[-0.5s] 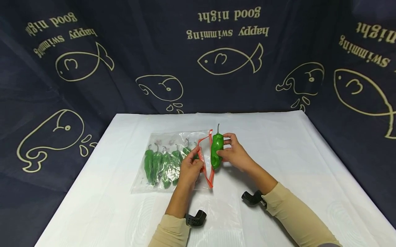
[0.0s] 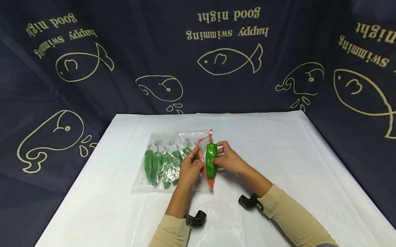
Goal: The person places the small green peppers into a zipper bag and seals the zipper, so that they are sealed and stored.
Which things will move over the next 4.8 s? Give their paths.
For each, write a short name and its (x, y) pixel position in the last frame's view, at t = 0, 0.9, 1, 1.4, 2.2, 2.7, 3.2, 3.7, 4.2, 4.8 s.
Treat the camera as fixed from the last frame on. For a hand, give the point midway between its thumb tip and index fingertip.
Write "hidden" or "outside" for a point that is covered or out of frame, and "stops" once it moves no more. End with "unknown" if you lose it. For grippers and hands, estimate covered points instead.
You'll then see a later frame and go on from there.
left hand: (202, 156) (203, 156) (203, 156) (203, 156) (209, 160) (213, 165) (216, 169) (210, 151) (211, 132) (212, 134)
right hand: (214, 153) (209, 156) (209, 156) (210, 155) (217, 147) (215, 138) (212, 138) stops

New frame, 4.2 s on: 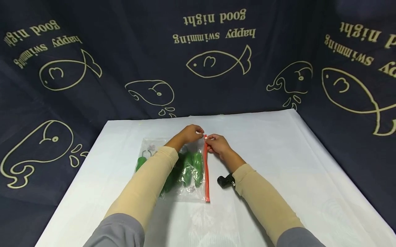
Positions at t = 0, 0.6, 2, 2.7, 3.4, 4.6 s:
right hand: (206, 140) (205, 140) (204, 144) (204, 146) (205, 156) (207, 180)

